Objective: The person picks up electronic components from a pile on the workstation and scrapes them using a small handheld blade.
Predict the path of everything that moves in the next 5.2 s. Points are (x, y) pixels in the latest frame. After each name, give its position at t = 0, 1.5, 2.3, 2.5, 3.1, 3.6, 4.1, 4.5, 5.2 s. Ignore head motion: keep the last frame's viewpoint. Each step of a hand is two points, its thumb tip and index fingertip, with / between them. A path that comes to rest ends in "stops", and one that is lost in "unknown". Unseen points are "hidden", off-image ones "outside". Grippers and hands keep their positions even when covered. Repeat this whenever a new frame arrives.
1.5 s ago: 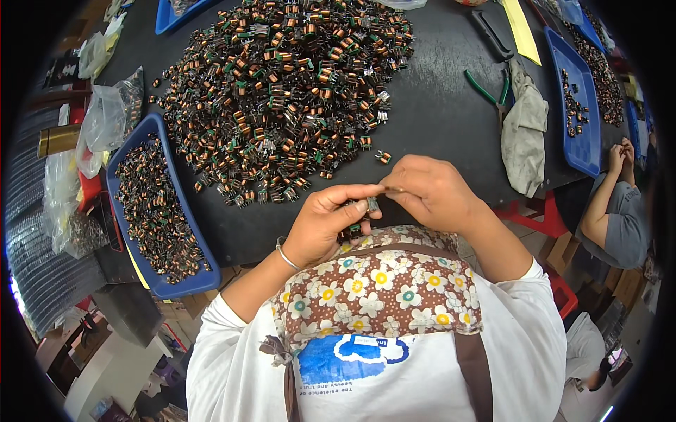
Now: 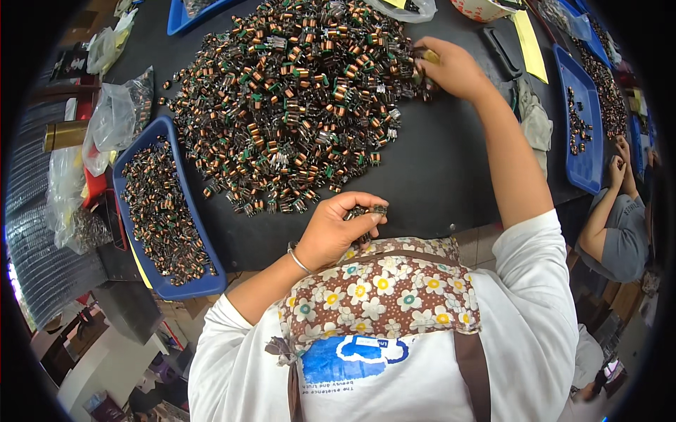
small brass-handled blade: (429, 55) (403, 226) (412, 221) (408, 229) (396, 209) (411, 222) (417, 214) (435, 182) (419, 208)
handful of copper coil components: (363, 217) (369, 241) (369, 236) (368, 236) (359, 233) stops
copper coil component: hidden (434, 157) (434, 157) (434, 157) (434, 157) (434, 157) (434, 157) (416, 176) (355, 211)
left hand: (377, 217)/(383, 206) (379, 234)/(390, 223) (382, 223)/(384, 219) (382, 221)/(382, 216) (372, 229)/(372, 219) (374, 231)/(374, 220) (378, 233)/(378, 223) (377, 229)/(376, 221) (375, 228)/(373, 215)
right hand: (416, 59)/(419, 47) (401, 227)/(399, 222) (396, 227)/(409, 216) (394, 231)/(405, 221) (388, 212)/(389, 197) (396, 230)/(388, 217) (405, 220)/(399, 205) (430, 184)/(430, 175) (398, 213)/(400, 207)

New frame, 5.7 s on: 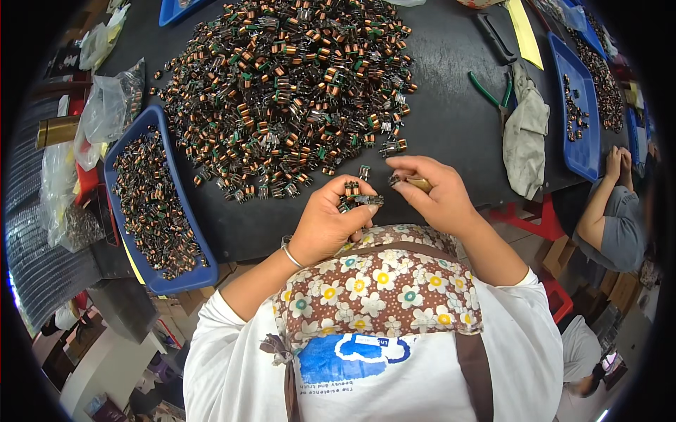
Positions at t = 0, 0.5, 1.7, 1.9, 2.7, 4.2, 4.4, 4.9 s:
small brass-handled blade: (418, 183) (419, 187) (397, 205) (396, 196) (405, 204) (413, 183) (406, 181) (420, 193)
handful of copper coil components: (356, 207) (354, 219) (358, 224) (356, 223) (356, 218) (359, 208) stops
copper coil component: hidden hidden hidden hidden hidden (393, 176) (396, 172) (391, 194)
right hand: (400, 184)/(395, 163) (397, 197)/(393, 183) (400, 210)/(394, 202) (402, 194)/(398, 190) (389, 205)/(389, 189) (397, 188)/(393, 169) (398, 182)/(393, 162) (397, 203)/(392, 189)

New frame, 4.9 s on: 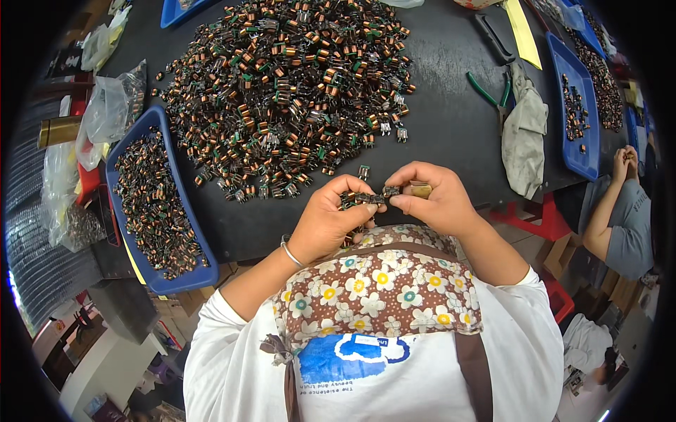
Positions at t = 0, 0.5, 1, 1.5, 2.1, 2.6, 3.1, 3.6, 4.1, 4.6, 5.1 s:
small brass-handled blade: (419, 191) (420, 188) (409, 199) (418, 151) (421, 157) (429, 176) (420, 183) (416, 184) (426, 117) (408, 188) (412, 130)
handful of copper coil components: (357, 207) (351, 229) (357, 222) hidden hidden hidden hidden hidden hidden hidden hidden
copper coil component: (363, 172) (363, 172) (363, 172) (363, 172) (363, 172) (364, 181) (365, 192) (365, 193) hidden hidden hidden
copper coil component: (391, 192) (392, 191) (379, 201) hidden hidden hidden hidden hidden hidden hidden hidden
copper coil component: (401, 134) (401, 134) (401, 134) (403, 143) (395, 152) (395, 178) (387, 188) (383, 189) hidden hidden hidden
left hand: (372, 207)/(369, 197) (361, 200)/(367, 201) (373, 203)/(376, 197) (254, 180)/(272, 169) (143, 196)/(141, 183) (362, 184)/(369, 166) (356, 188)/(369, 183) (365, 200)/(369, 189) (359, 191)/(362, 208) (372, 191)/(378, 183) (363, 193)/(365, 190)
right hand: (397, 201)/(391, 187) (395, 202)/(392, 188) (391, 203)/(386, 191) (407, 150)/(403, 132) (404, 159)/(396, 144) (400, 184)/(397, 171) (394, 194)/(390, 181) (390, 196)/(388, 185) (413, 118)/(412, 104) (389, 189)/(390, 167) (404, 125)/(402, 116)

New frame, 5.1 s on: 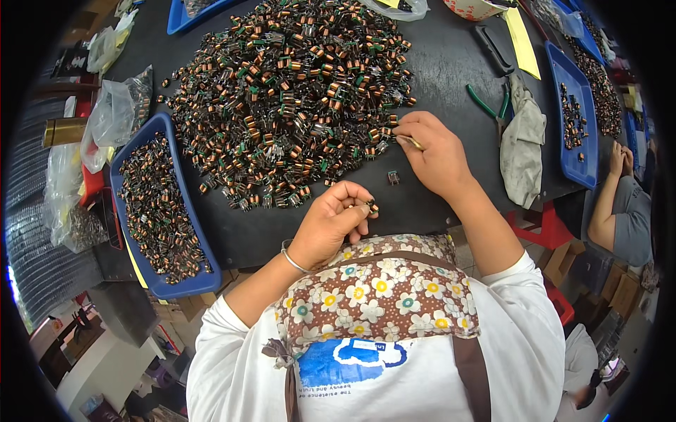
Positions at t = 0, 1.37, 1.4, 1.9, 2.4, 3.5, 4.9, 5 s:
small brass-handled blade: (413, 142) (404, 202) (402, 203) (401, 206) (378, 220) (405, 183) (402, 159) (407, 167)
handful of copper coil components: (361, 208) (358, 211) (358, 211) (358, 215) (359, 212) (352, 209) stops
copper coil component: (393, 177) (393, 177) (393, 177) (393, 177) (393, 177) (369, 204) hidden hidden
left hand: (365, 204)/(368, 201) (371, 218)/(371, 207) (371, 219)/(372, 208) (370, 219)/(370, 210) (363, 216)/(358, 203) stops
right hand: (405, 138)/(403, 129) (394, 209)/(389, 200) (395, 210)/(390, 202) (403, 216)/(395, 210) (379, 227)/(386, 226) (384, 188)/(379, 180) (392, 161)/(391, 149) (396, 168)/(394, 154)

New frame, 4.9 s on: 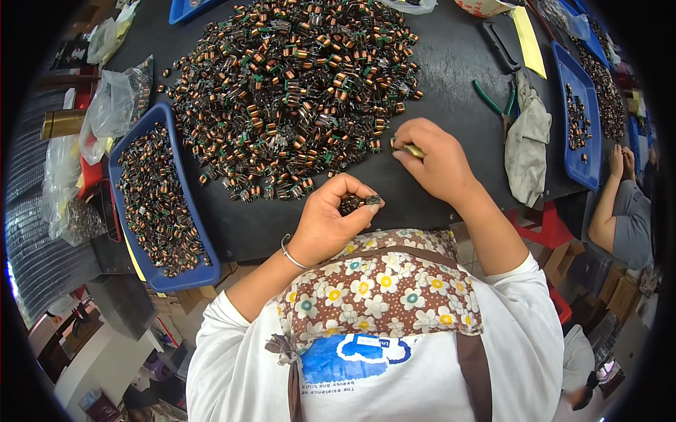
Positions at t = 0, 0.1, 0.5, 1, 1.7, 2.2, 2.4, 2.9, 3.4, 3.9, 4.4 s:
small brass-handled blade: (413, 151) (418, 159) (417, 169) (407, 133) (403, 201) (407, 151) (414, 171) (415, 184) (400, 167) (406, 189) (439, 78)
handful of copper coil components: (357, 204) (358, 203) (350, 227) (354, 203) (355, 201) (356, 203) (356, 203) (350, 241) (352, 229) (352, 224) (356, 207)
copper coil component: (395, 143) (399, 150) (395, 164) (371, 200) hidden hidden hidden hidden hidden hidden hidden
copper coil component: hidden hidden hidden hidden (389, 144) (389, 146) (389, 169) (388, 190) hidden hidden hidden
copper coil component: hidden hidden hidden hidden (377, 164) (377, 164) (377, 164) (377, 164) (376, 164) (381, 193) hidden
right hand: (403, 153)/(403, 140) (406, 160)/(406, 145) (404, 174)/(402, 157) (393, 135)/(396, 122) (392, 202)/(388, 194) (397, 154)/(401, 139) (398, 173)/(396, 160) (394, 195)/(385, 177) (385, 177)/(378, 164) (384, 201)/(386, 185) (430, 81)/(426, 66)

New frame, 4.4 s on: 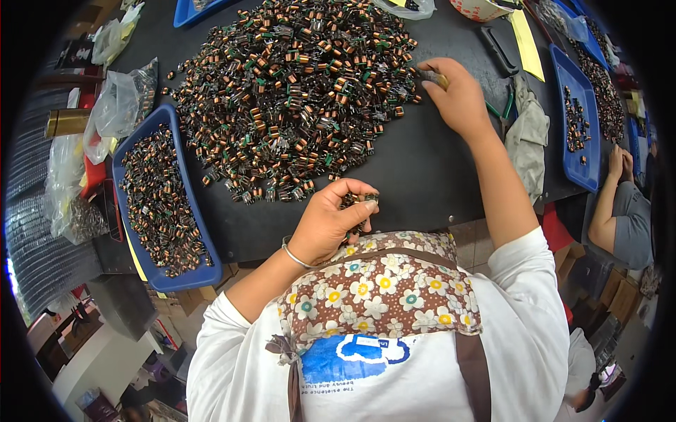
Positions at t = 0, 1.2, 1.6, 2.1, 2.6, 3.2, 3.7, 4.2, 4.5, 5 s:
small brass-handled blade: (436, 78) (417, 195) (418, 194) (413, 199) (410, 203) (407, 213) (414, 186) (417, 165) (413, 171) (400, 208)
handful of copper coil components: (357, 205) (361, 205) (360, 205) (360, 204) (362, 208) (367, 213) (353, 238) (359, 211) (358, 209) (363, 212)
right hand: (428, 81)/(424, 67) (397, 204)/(389, 189) (411, 197)/(406, 183) (390, 208)/(391, 197) (392, 217)/(394, 206) (412, 215)/(403, 210) (401, 190)/(397, 178) (403, 168)/(399, 156) (407, 173)/(399, 158) (408, 213)/(401, 206)

